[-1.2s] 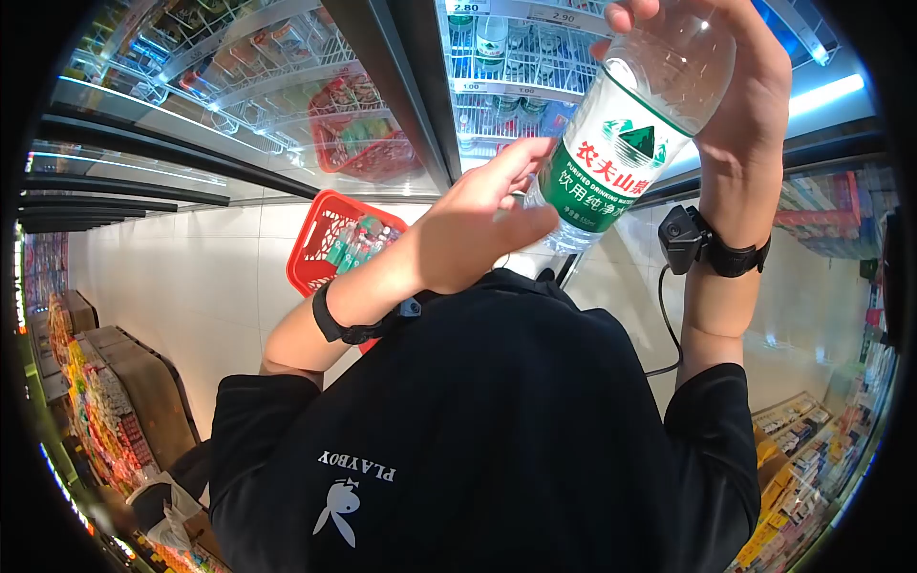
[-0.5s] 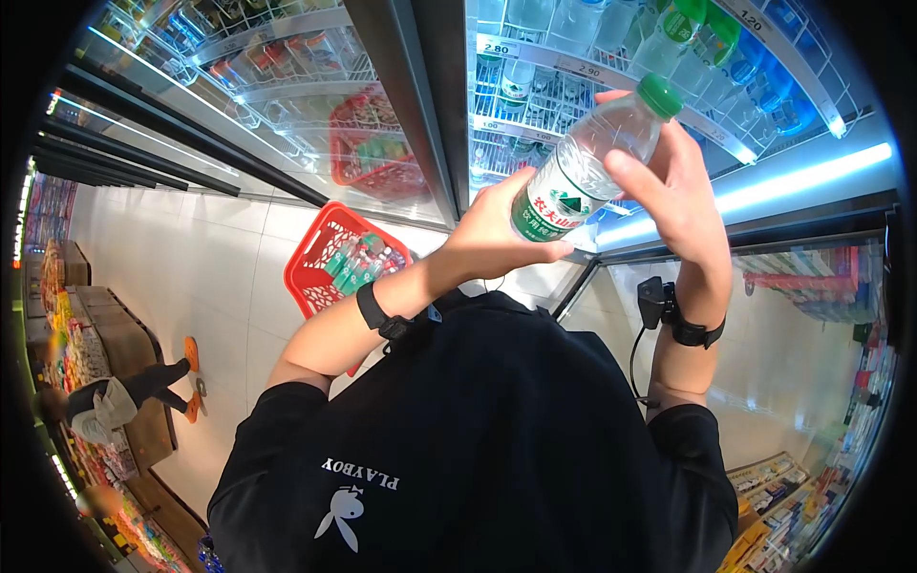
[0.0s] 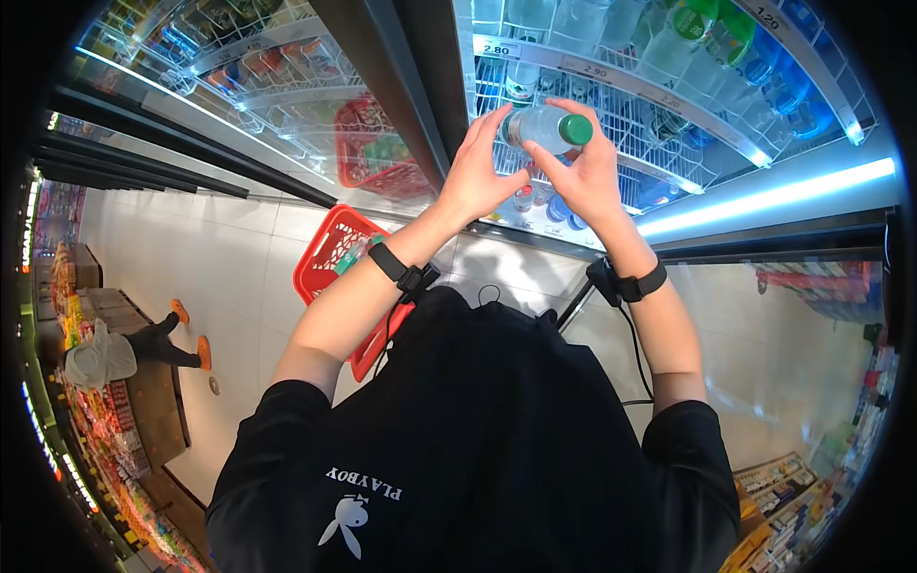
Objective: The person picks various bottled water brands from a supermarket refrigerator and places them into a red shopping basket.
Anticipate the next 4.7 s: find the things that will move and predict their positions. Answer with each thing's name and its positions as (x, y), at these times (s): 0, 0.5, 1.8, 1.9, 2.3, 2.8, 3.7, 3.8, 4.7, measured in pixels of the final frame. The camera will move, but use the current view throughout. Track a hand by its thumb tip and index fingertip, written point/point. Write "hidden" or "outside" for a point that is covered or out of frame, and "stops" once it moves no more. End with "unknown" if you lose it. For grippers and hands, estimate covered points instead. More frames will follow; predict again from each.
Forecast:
green-capped Nongfu Spring water bottle: (542, 129) (500, 94) (487, 89) (478, 85) (478, 85) hidden hidden hidden hidden
left hand: (526, 161)/(501, 97) (508, 146)/(483, 98) (508, 188)/(503, 158) (495, 216)/(499, 193) (394, 257)/(393, 250) (327, 304)/(333, 309) (361, 295)/(365, 300) (360, 290)/(363, 294) (387, 291)/(392, 292)
right hand: (526, 135)/(548, 96) (488, 107)/(495, 73) (478, 71)/(495, 59) (487, 75)/(500, 59) (493, 231)/(489, 226) (380, 261)/(380, 259) (389, 279)/(397, 280) (393, 278)/(401, 278) (414, 272)/(412, 267)

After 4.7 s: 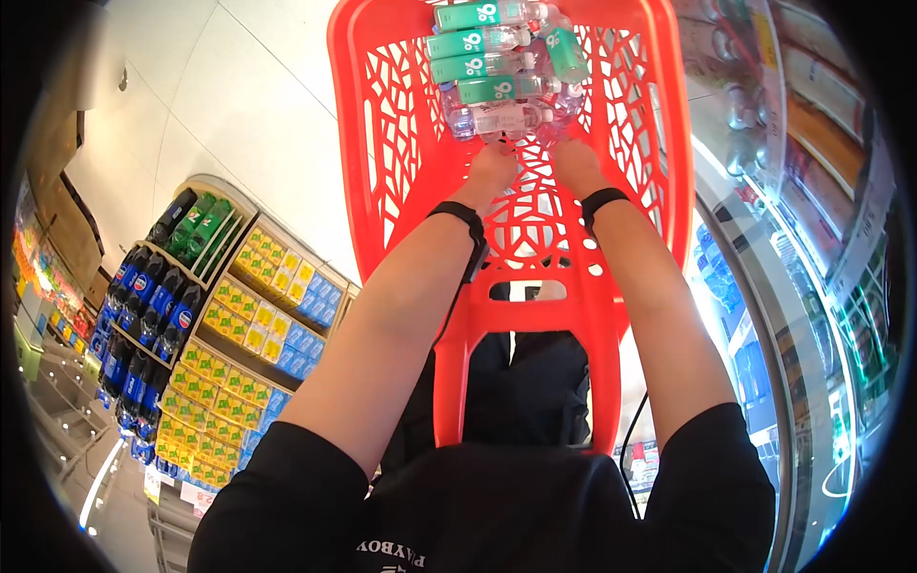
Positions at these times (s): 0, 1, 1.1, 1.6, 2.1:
left hand: (510, 152)/(510, 149) outside outside outside outside

